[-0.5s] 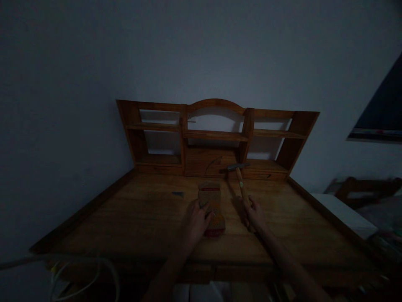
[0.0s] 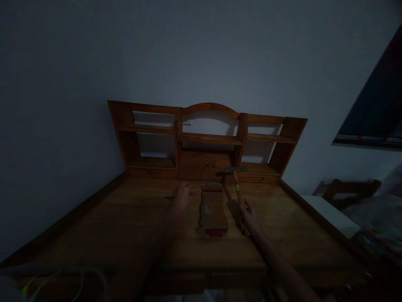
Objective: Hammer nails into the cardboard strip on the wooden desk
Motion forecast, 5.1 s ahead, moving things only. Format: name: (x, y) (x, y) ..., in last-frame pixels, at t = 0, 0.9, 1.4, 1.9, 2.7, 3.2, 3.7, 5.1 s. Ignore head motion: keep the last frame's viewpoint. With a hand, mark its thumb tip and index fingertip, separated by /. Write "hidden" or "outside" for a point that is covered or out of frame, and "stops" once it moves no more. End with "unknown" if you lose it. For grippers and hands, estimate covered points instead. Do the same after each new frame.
small metal nail: hidden hidden hidden hidden (183, 190) (207, 189) stops
left hand: (198, 193)/(197, 192) (174, 200)/(174, 197) (175, 199)/(174, 198) (176, 198)/(174, 197) (185, 189)/(184, 189) (208, 188)/(207, 189) (206, 189)/(205, 188) (209, 191)/(209, 191)

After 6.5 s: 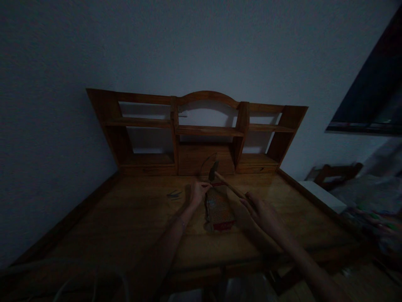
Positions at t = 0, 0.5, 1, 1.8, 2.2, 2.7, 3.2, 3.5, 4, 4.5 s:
wooden-handled hammer: (234, 190) (234, 182) (235, 180) (231, 189) (242, 177) (260, 201) stops
small metal nail: hidden hidden hidden hidden hidden hidden (175, 187) (200, 175) (211, 185) (212, 187)
left hand: (211, 186)/(211, 185) (211, 185)/(211, 185) (212, 187)/(211, 186) (211, 187)/(211, 187) (211, 187)/(211, 186) (182, 181)/(183, 181) (180, 184)/(174, 186) (201, 175)/(198, 177) (211, 184)/(210, 185) (212, 187)/(212, 186)
right hand: (245, 200)/(245, 202) (247, 196)/(247, 198) (247, 196)/(248, 198) (243, 200)/(245, 204) (253, 195)/(253, 199) (266, 216)/(262, 215) (266, 217)/(261, 216) (265, 217)/(261, 213) (264, 215)/(260, 214) (263, 216)/(260, 217)

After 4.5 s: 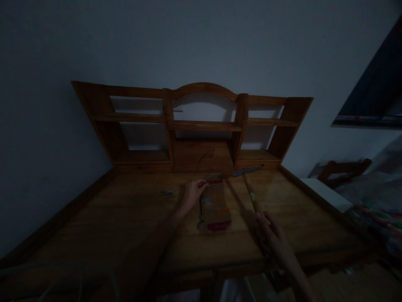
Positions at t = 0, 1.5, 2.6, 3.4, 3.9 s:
wooden-handled hammer: (254, 200) (231, 178) (231, 175) (235, 174) (258, 193)
right hand: (260, 216)/(258, 217) (243, 194)/(246, 194) (243, 190)/(247, 191) (248, 189)/(251, 189) (269, 208)/(269, 207)

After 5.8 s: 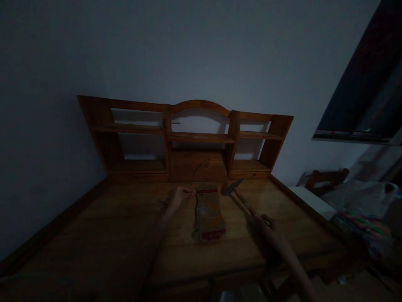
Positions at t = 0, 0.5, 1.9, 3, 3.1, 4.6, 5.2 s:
wooden-handled hammer: (247, 207) (246, 207) (233, 195) (226, 205) (225, 203) (242, 206) (242, 207)
small metal nail: (193, 193) (201, 193) (204, 198) (203, 200) (202, 198) hidden hidden
left hand: (194, 193)/(193, 193) (203, 192)/(201, 192) (204, 197)/(203, 197) (204, 197)/(203, 197) (203, 197)/(203, 198) (196, 196)/(203, 190) (173, 194)/(172, 194)
right hand: (259, 217)/(257, 223) (256, 217)/(256, 222) (245, 209)/(246, 207) (237, 215)/(240, 216) (237, 216)/(240, 216) (253, 219)/(252, 222) (253, 218)/(253, 222)

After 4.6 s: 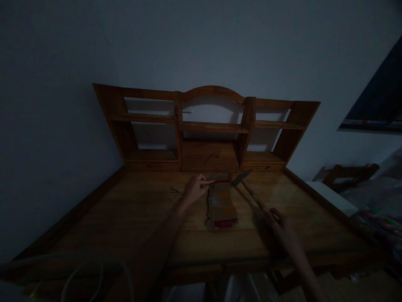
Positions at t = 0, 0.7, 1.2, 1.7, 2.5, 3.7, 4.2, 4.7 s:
wooden-handled hammer: (256, 198) (254, 200) (255, 198) (254, 200) (253, 199) (239, 198) (239, 200) (260, 198)
small metal nail: hidden hidden (181, 181) (201, 184) (214, 188) (214, 192) (214, 192) hidden
left hand: (208, 186)/(215, 180) (185, 183)/(184, 183) (179, 182)/(179, 184) (202, 184)/(201, 184) (216, 188)/(215, 188) (217, 190)/(216, 190) (216, 190)/(215, 190) (214, 188)/(218, 180)
right hand: (268, 212)/(265, 215) (267, 210)/(266, 214) (267, 211)/(266, 214) (267, 210)/(266, 213) (266, 210)/(266, 212) (254, 214)/(256, 211) (254, 218)/(256, 218) (273, 214)/(272, 216)

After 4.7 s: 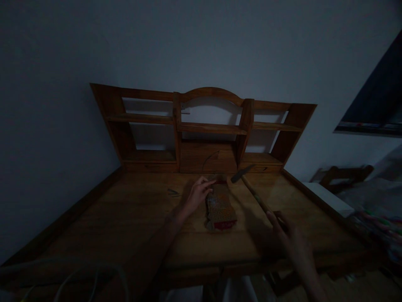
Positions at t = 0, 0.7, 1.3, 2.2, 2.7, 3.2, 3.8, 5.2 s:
wooden-handled hammer: (258, 199) (260, 203) (259, 203) (259, 204) (259, 203) (260, 203) (257, 201) (243, 196)
small metal nail: hidden hidden hidden (198, 187) (205, 185) (213, 193) (215, 195) (214, 198)
left hand: (212, 189)/(216, 181) (211, 191)/(216, 182) (181, 197)/(181, 193) (200, 186)/(199, 187) (206, 183)/(205, 184) (215, 193)/(214, 194) (215, 194)/(215, 195) (216, 197)/(214, 198)
right hand: (271, 215)/(270, 217) (273, 218)/(273, 220) (272, 218)/(272, 219) (272, 218)/(273, 220) (271, 216)/(272, 218) (271, 216)/(272, 219) (271, 218)/(270, 219) (260, 216)/(261, 210)

